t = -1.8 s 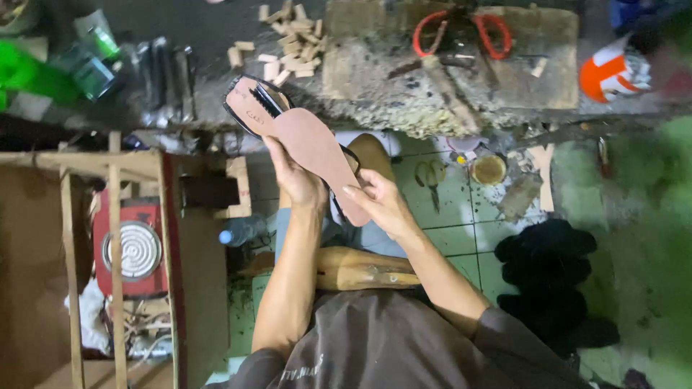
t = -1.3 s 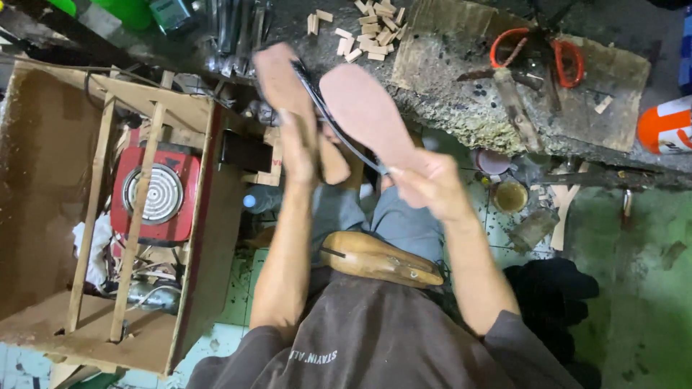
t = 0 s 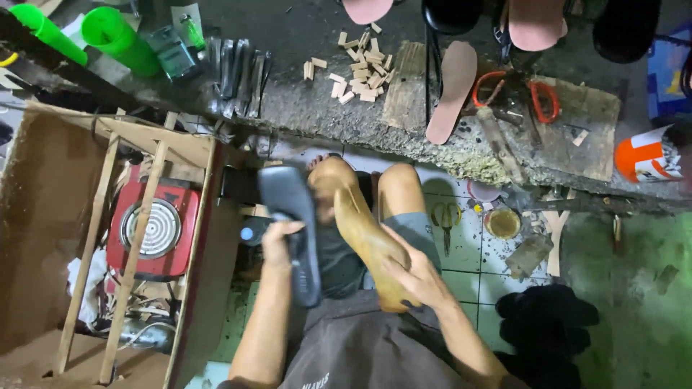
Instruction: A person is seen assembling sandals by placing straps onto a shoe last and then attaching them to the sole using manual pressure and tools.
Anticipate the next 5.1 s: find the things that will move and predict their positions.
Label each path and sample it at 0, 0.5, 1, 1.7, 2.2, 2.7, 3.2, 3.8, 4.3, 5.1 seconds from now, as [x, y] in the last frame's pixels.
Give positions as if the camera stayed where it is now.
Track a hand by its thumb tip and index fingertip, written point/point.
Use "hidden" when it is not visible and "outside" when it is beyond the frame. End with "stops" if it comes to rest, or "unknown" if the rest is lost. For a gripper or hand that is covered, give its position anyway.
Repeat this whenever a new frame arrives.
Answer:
black-edged sandal sole: [294, 229] [284, 206] [360, 220] [362, 227] [376, 247] [350, 263] [348, 242] [347, 219] [313, 168] [388, 205]
wooden shoe last: [371, 246] [325, 212] [364, 205] [370, 211] [370, 229] [374, 220] [370, 241] [371, 207] [348, 227] [381, 273]
left hand: [290, 228]/[292, 228] [312, 195]/[306, 182] [305, 216]/[304, 211] [307, 220]/[296, 209] [371, 253]/[381, 196] [386, 243]/[372, 192] [367, 261]/[378, 207] [336, 219]/[318, 183] [351, 226]/[351, 184] [392, 261]/[401, 237]
right hand: [383, 261]/[380, 225] [342, 280]/[353, 245] [418, 207]/[422, 185] [407, 213]/[414, 203] [416, 234]/[423, 202] [364, 266]/[352, 254] [445, 239]/[392, 229] [399, 263]/[405, 250] [364, 274]/[401, 246] [399, 224]/[418, 186]

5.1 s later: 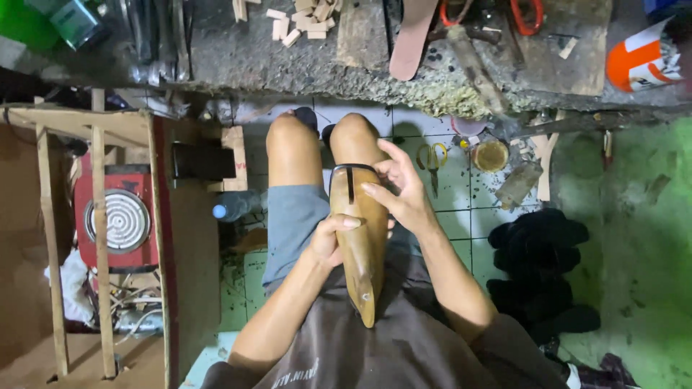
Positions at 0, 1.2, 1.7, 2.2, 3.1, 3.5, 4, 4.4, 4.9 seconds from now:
pink insole: [413, 38] outside outside [384, 2] [433, 26] [433, 39] [427, 47] [422, 53] [422, 53]
wooden shoe last: [360, 238] [375, 229] stops
long black strap: hidden [399, 13] hidden hidden [463, 188] [417, 174] [438, 200] [404, 180] [384, 186]
left hand: [365, 227]/[374, 198] [364, 140]/[356, 126] outside outside outside [413, 138]/[412, 108] unknown
right hand: [367, 186]/[383, 140] [468, 31]/[476, 18] [435, 57]/[438, 31] outside/[436, 23] [470, 199]/[457, 197] [428, 188]/[418, 187] [442, 212]/[431, 207] [417, 198]/[408, 196] [401, 208]/[394, 204]

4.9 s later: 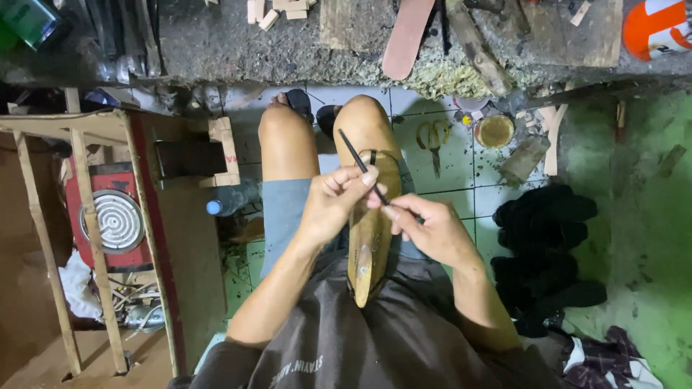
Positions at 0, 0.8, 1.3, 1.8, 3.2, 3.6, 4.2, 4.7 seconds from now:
black-edged sandal sole: hidden hidden hidden hidden hidden [374, 161] [355, 230] [348, 238]
wooden shoe last: [370, 232] [370, 232] [370, 232] [370, 232] [370, 232] [379, 233] [386, 239] [381, 241]
long black strap: [373, 184] [377, 186] [378, 145] hidden hidden hidden hidden hidden
short black strap: [444, 27] [444, 27] [444, 27] outside [373, 183] [377, 203] [377, 209] [373, 214]
left hand: [373, 174]/[378, 170] [346, 183]/[343, 186] [328, 151]/[325, 151] outside [345, 178]/[343, 185] [345, 191]/[347, 193] [343, 199]/[348, 198] [339, 202]/[343, 201]
right hand: [393, 208]/[385, 204] [408, 195]/[413, 197] [429, 155]/[433, 141] outside [404, 191]/[405, 192] [410, 209]/[418, 203] [416, 201]/[416, 196] [408, 206]/[414, 202]

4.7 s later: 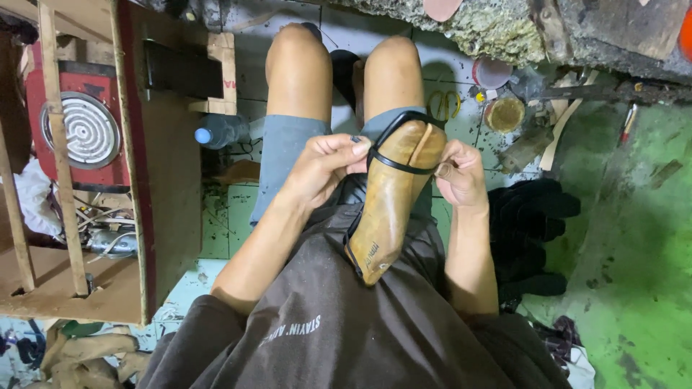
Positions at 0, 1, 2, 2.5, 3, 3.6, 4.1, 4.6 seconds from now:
black-edged sandal sole: [364, 189] [381, 123] [339, 153] [335, 160] [366, 197] [353, 142] [362, 124] [373, 125]
wooden shoe last: [394, 200] [370, 199] [332, 216] [336, 224] [358, 239] [328, 155] [340, 140] [350, 155]
short black strap: [400, 166] [385, 177] [352, 182] [354, 193] [382, 237] [365, 116] [382, 94] [356, 101]
wooden-handled hammer: [549, 30] [549, 30] [549, 30] [549, 30] [549, 30] [549, 30] [671, 16] [423, 119]
left hand: [365, 147]/[369, 147] [364, 175]/[357, 151] [325, 187]/[326, 125] [334, 202]/[328, 146] [376, 242]/[394, 176] [347, 78]/[357, 69] [378, 57]/[388, 49] [394, 52]/[401, 46]
right hand: [433, 167]/[439, 164] [411, 167]/[418, 163] [382, 178]/[378, 167] [378, 172]/[370, 178] [383, 224]/[344, 196] [522, 9]/outside [649, 16]/outside [413, 139]/[419, 128]

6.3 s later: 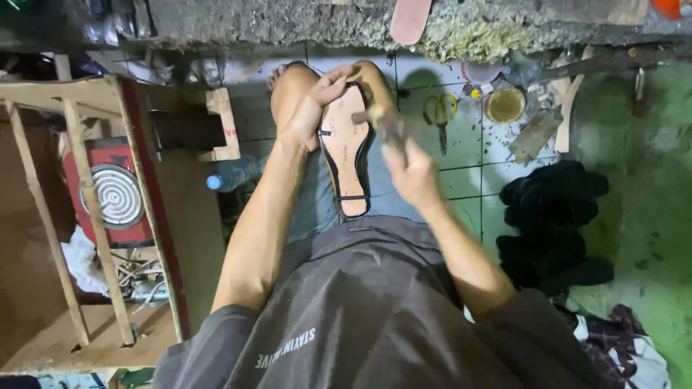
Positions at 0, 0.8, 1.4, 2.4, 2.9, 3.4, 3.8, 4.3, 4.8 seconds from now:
black-edged sandal sole: [347, 149] [327, 143] [283, 204] [350, 276] hidden hidden hidden hidden hidden
wooden shoe last: [330, 173] [311, 181] [296, 188] [356, 213] [375, 205] [375, 201] [385, 205] stops
long black strap: outside outside outside outside outside outside [344, 101] [355, 150] [365, 169]
short black strap: [325, 133] [336, 119] [257, 168] [341, 167] [379, 161] [380, 161] [392, 164] stops
wooden-handled hammer: [389, 132] [531, 26] stops
left hand: [347, 87]/[355, 74] [299, 142]/[265, 116] [249, 181]/[225, 137] [322, 159]/[367, 159] [362, 178]/[385, 187] [351, 170]/[350, 190] [324, 153]/[328, 142] [343, 132]/[347, 123] [357, 146]/[356, 147]
right hand: [389, 152]/[396, 153] [320, 203]/[332, 167] [336, 219]/[345, 174] [348, 193]/[351, 163] [340, 10]/outside outside [338, 64]/[336, 45] [409, 187]/[400, 175] [418, 194]/[410, 196]

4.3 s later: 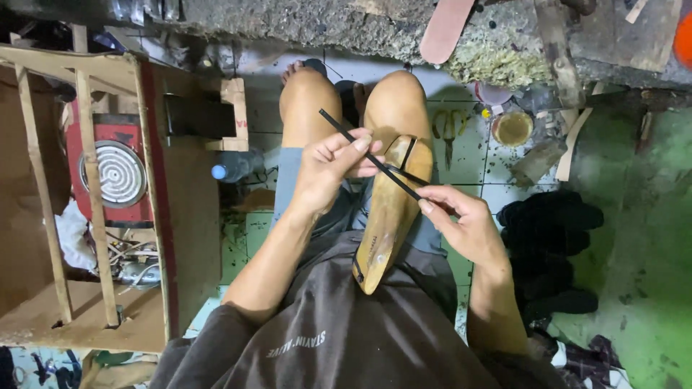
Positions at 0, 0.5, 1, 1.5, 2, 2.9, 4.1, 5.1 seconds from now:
black-edged sandal sole: hidden hidden hidden hidden hidden hidden [378, 144] [359, 141]
wooden shoe last: [394, 212] [394, 212] [394, 212] [394, 212] [394, 212] [393, 236] [361, 127] [337, 123]
long black strap: [376, 162] [386, 186] [395, 227] [414, 240] [402, 246] [394, 247] [338, 133] [309, 133]
short black strap: [408, 175] [408, 175] [408, 175] [408, 175] [408, 175] [400, 189] [324, 164] hidden
left hand: [364, 141]/[368, 132] [377, 158]/[374, 157] [351, 208]/[354, 219] [359, 244]/[365, 243] [355, 250]/[363, 251] [362, 255]/[373, 258] [334, 175]/[328, 139] [325, 166]/[329, 139]
right hand: [423, 203]/[416, 190] [431, 211]/[422, 212] [428, 241]/[425, 248] [423, 253]/[426, 262] [408, 256]/[407, 259] [404, 262]/[388, 259] [345, 160]/[344, 164] [345, 163]/[343, 163]

